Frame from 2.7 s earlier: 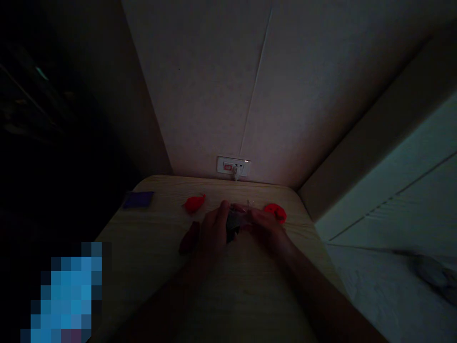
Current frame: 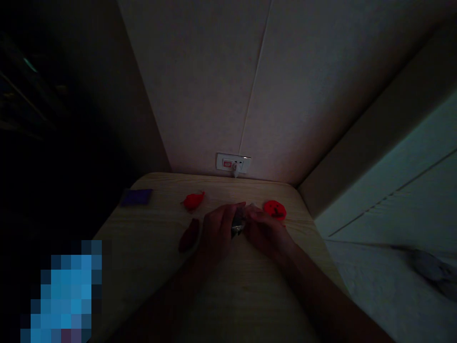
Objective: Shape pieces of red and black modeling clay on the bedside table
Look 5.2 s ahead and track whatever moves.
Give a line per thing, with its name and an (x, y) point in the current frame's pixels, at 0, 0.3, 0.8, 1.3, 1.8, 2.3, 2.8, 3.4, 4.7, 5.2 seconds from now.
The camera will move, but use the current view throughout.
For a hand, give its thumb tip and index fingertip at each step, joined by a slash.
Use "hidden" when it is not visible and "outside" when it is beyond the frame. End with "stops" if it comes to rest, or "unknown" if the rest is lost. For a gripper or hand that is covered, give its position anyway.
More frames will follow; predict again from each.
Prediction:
left hand: (234, 204)/(246, 203) (233, 202)/(244, 204) (229, 200)/(236, 215) (228, 200)/(231, 209) (227, 197)/(233, 205) (233, 200)/(242, 207) (235, 206)/(245, 211) (233, 203)/(241, 213) (232, 202)/(241, 211) (247, 210)/(244, 219)
right hand: (250, 214)/(244, 214) (250, 213)/(239, 212) (246, 226)/(236, 218) (239, 234)/(231, 210) (243, 228)/(234, 209) (247, 218)/(240, 208) (242, 221)/(243, 219) (243, 221)/(247, 221) (242, 217)/(242, 219) (248, 210)/(244, 211)

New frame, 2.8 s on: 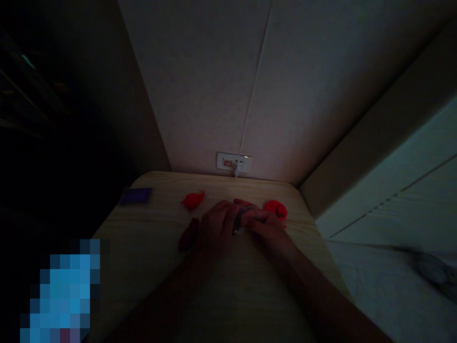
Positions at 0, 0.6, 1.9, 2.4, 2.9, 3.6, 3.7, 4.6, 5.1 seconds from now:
left hand: (236, 206)/(246, 211) (233, 202)/(241, 213) (232, 202)/(241, 210) (248, 210)/(244, 219) (242, 206)/(239, 219) (241, 205)/(240, 215) (241, 206)/(241, 216) (243, 209)/(239, 221) (239, 205)/(238, 217)
right hand: (242, 221)/(243, 219) (243, 221)/(247, 221) (243, 217)/(243, 219) (248, 210)/(244, 211) (247, 210)/(242, 209) (249, 212)/(246, 211) (248, 214)/(246, 211) (243, 217)/(248, 221) (247, 213)/(246, 209)

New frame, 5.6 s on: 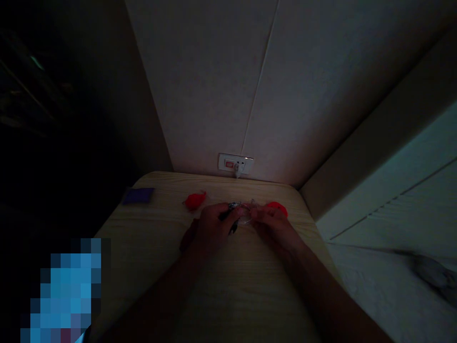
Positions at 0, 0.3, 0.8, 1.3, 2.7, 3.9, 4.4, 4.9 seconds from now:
black modeling clay in clear plastic wrapper: (237, 216) (237, 216) (237, 216) (233, 214) (235, 216) (238, 215) (222, 209) (233, 213)
left hand: (243, 208)/(239, 221) (243, 207)/(237, 220) (243, 207)/(239, 221) (238, 203)/(236, 216) (241, 205)/(238, 217) (242, 205)/(240, 215) (226, 193)/(228, 200) (225, 197)/(233, 200)
right hand: (251, 213)/(250, 215) (252, 213)/(251, 216) (250, 214)/(246, 212) (266, 202)/(261, 204) (257, 207)/(256, 208) (267, 201)/(269, 206) (255, 204)/(255, 206) (244, 218)/(242, 217)

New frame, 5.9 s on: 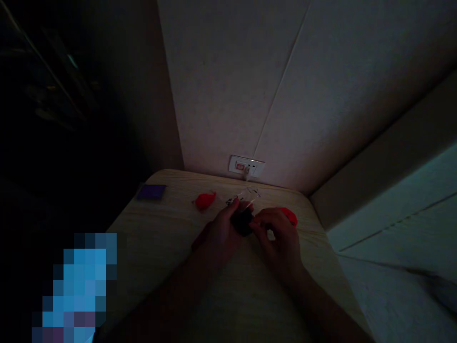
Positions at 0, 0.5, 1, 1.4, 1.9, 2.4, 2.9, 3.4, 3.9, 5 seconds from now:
black modeling clay in clear plastic wrapper: (243, 216) (239, 213) (243, 219) (252, 221) (247, 220) (250, 222) (247, 219) (246, 217) (247, 219) (250, 225)
left hand: (237, 200)/(245, 204) (233, 198)/(239, 200) (244, 201)/(249, 209) (259, 212)/(257, 221) (252, 208)/(250, 218) (255, 211)/(249, 224) (252, 209)/(249, 221) (250, 205)/(248, 216) (251, 208)/(248, 220) (256, 216)/(253, 228)
right hand: (254, 223)/(254, 225) (249, 232)/(242, 213) (280, 211)/(273, 203) (273, 209)/(270, 215) (263, 215)/(263, 220) (267, 220)/(265, 227) (272, 211)/(261, 213) (276, 203)/(271, 212) (267, 219)/(270, 222) (262, 221)/(261, 211)

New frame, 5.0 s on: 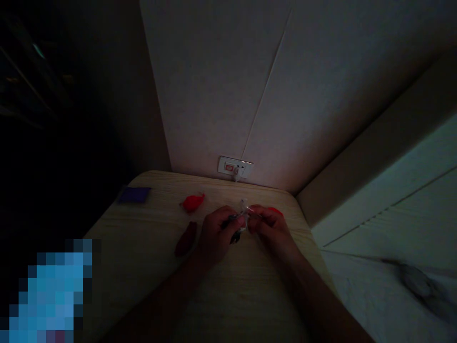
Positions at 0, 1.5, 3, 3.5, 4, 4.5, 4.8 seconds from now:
left hand: (244, 217)/(241, 229) (229, 206)/(233, 215) (228, 205)/(237, 211) (229, 205)/(237, 214) (230, 207)/(238, 215) (226, 202)/(234, 210) (226, 202)/(233, 213)
right hand: (250, 222)/(249, 212) (244, 236)/(236, 211) (236, 244)/(230, 216) (237, 248)/(228, 224) (240, 251)/(230, 228) (238, 246)/(230, 214) (239, 239)/(232, 212)

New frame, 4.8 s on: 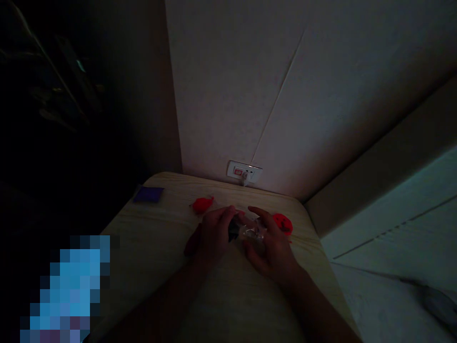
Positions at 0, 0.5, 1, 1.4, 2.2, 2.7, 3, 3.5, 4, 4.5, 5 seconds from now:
left hand: (235, 206)/(241, 217) (234, 207)/(243, 214) (232, 205)/(241, 211) (236, 208)/(244, 215) (247, 215)/(247, 213) (245, 214)/(247, 219) (245, 214)/(247, 220) (242, 212)/(244, 217) stops
right hand: (247, 243)/(240, 216) (245, 247)/(238, 222) (246, 246)/(240, 222) (245, 249)/(239, 224) (253, 225)/(252, 224) (253, 232)/(252, 224) (255, 235)/(254, 224) (257, 237)/(258, 226) (259, 234)/(254, 228) (264, 234)/(256, 225) (257, 222)/(254, 217)

